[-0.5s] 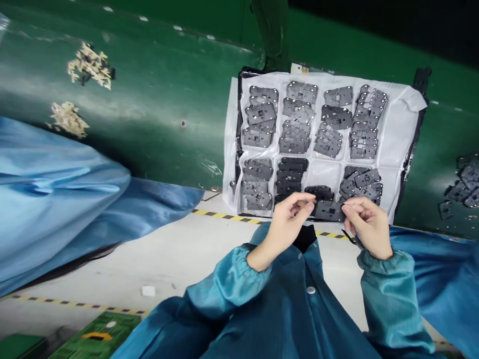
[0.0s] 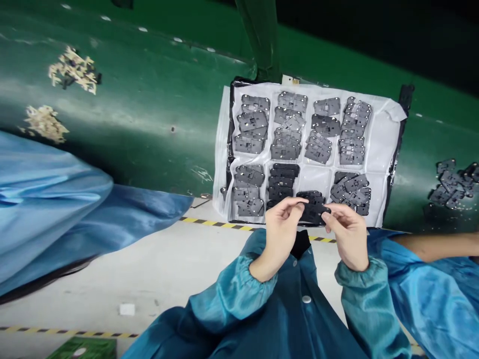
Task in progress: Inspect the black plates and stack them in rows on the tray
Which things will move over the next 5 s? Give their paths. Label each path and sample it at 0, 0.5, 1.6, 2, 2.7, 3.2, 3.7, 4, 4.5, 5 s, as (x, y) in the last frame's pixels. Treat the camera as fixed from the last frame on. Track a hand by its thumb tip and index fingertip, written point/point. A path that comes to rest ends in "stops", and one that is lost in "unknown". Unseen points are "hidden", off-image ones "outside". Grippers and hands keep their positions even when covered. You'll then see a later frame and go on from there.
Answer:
black plate: (315, 212) (335, 192) (319, 174) stops
black plate: hidden hidden (320, 205) (318, 200) (315, 198) (325, 202) (319, 199) (315, 197) (318, 180) (318, 180)
black plate: hidden hidden hidden hidden hidden hidden hidden hidden (309, 195) (318, 203)
left hand: (302, 204)/(308, 204) (309, 203)/(308, 185) (316, 198)/(320, 196) (308, 192)/(317, 194) (307, 204)/(311, 197) (322, 200)/(321, 197) (311, 190)/(315, 193) (308, 186)/(314, 187) (299, 200)/(303, 190) (310, 196)/(314, 195)
right hand: (324, 215)/(325, 208) (344, 191)/(343, 190) (330, 201)/(332, 198) (330, 198)/(329, 196) (321, 200)/(321, 193) (337, 200)/(337, 201) (332, 197)/(330, 196) (327, 194)/(326, 194) (330, 187)/(331, 180) (330, 200)/(327, 200)

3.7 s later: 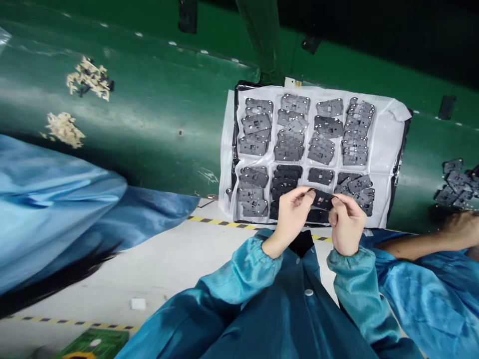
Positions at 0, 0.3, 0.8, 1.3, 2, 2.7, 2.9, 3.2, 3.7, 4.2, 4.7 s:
black plate: (322, 200) (318, 198) (321, 181) (321, 181) (321, 181) hidden hidden hidden hidden hidden hidden
black plate: hidden hidden (312, 195) (321, 204) (321, 186) (321, 186) (321, 186) (321, 186) (321, 186) hidden hidden
black plate: hidden hidden (316, 216) (316, 216) (316, 216) (323, 219) (323, 216) (324, 214) (325, 206) (322, 185) (328, 202)
left hand: (314, 191)/(318, 194) (311, 187)/(317, 188) (303, 200)/(306, 190) (313, 197)/(317, 196) (305, 189)/(310, 180) (318, 213)/(319, 212) (316, 208)/(315, 209) (315, 206)/(314, 208) (313, 199)/(314, 194) (317, 188)/(318, 185) (323, 193)/(328, 192)
right hand: (335, 198)/(333, 197) (330, 195)/(329, 194) (333, 188)/(334, 180) (332, 201)/(330, 201) (338, 195)/(338, 191) (329, 218)/(329, 221) (327, 213)/(327, 211) (330, 215)/(328, 209) (339, 205)/(333, 204) (330, 189)/(330, 187) (339, 198)/(336, 198)

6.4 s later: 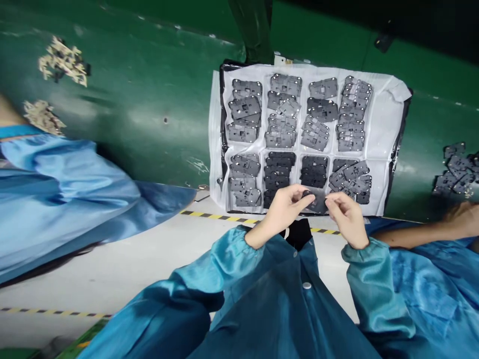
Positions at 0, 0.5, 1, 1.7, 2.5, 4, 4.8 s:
black plate: (314, 200) (324, 205) (313, 185) hidden hidden hidden hidden
black plate: hidden hidden (347, 185) (343, 202) (351, 237) (343, 205) (312, 203)
left hand: (315, 198)/(312, 199) (315, 198)/(321, 198) (304, 188)/(308, 184) (334, 199)/(335, 187) (340, 225)/(341, 224) (329, 199)/(332, 193) (301, 205)/(306, 200)
right hand: (327, 202)/(325, 202) (336, 200)/(330, 199) (344, 185)/(350, 178) (338, 206)/(339, 192) (356, 239)/(346, 228) (354, 208)/(354, 197) (356, 187)/(361, 183)

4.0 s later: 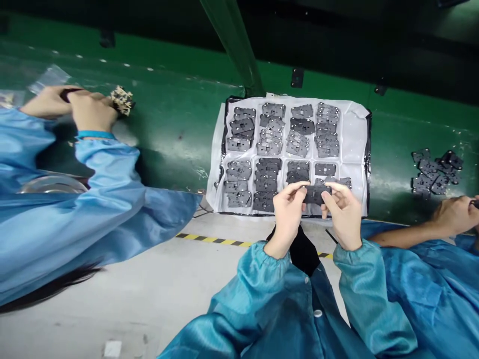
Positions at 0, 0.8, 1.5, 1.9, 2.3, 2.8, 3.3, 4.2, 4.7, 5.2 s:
black plate: (317, 193) (296, 203) hidden hidden hidden hidden hidden hidden hidden hidden
black plate: hidden (336, 185) (332, 197) (334, 195) (328, 195) (300, 191) hidden hidden hidden hidden
black plate: hidden hidden hidden hidden hidden (327, 191) (327, 194) (328, 192) (328, 199) (339, 185)
left hand: (304, 188)/(308, 185) (286, 204)/(291, 200) (338, 201)/(331, 204) (338, 198)/(333, 195) (318, 191)/(324, 191) (305, 190)/(303, 179) (317, 198)/(321, 189) (334, 197)/(324, 184) (318, 190)/(321, 190) (320, 186)/(323, 178)
right hand: (325, 194)/(326, 187) (337, 188)/(341, 184) (346, 193)/(340, 191) (347, 194)/(343, 197) (337, 194)/(335, 198) (339, 174)/(338, 177) (331, 197)/(336, 189) (335, 201)/(335, 200) (340, 195)/(334, 192) (357, 183)/(354, 183)

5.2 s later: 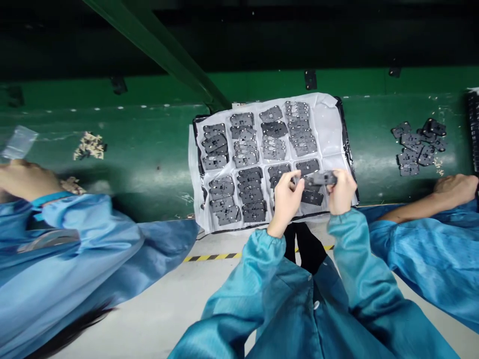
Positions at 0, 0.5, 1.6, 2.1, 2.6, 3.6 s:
black plate: (322, 178) (313, 167) (307, 170) stops
black plate: (311, 197) (311, 197) (303, 218) (299, 220) (297, 187) hidden
left hand: (302, 184)/(305, 175) (306, 186)/(307, 187) (294, 213)/(299, 218) (290, 215)/(295, 220) (290, 185)/(294, 182) (306, 187)/(308, 184)
right hand: (339, 173)/(336, 174) (327, 162)/(326, 163) (313, 212)/(311, 212) (311, 213)/(309, 215) unknown

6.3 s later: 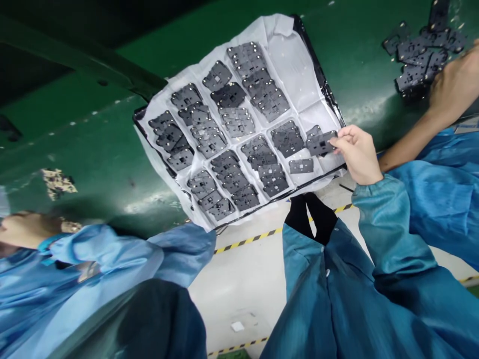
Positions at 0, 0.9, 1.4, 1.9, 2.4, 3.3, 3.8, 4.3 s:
black plate: (322, 144) (305, 170) (293, 183) (301, 185) (310, 197) (298, 166) (301, 172) (289, 148)
right hand: (331, 141)/(338, 140) (317, 157)/(319, 147) (304, 165)/(307, 158) (312, 162)/(307, 165) (319, 183)/(315, 185) (303, 161)/(304, 158) (309, 158)/(302, 162) (321, 147)/(328, 140)

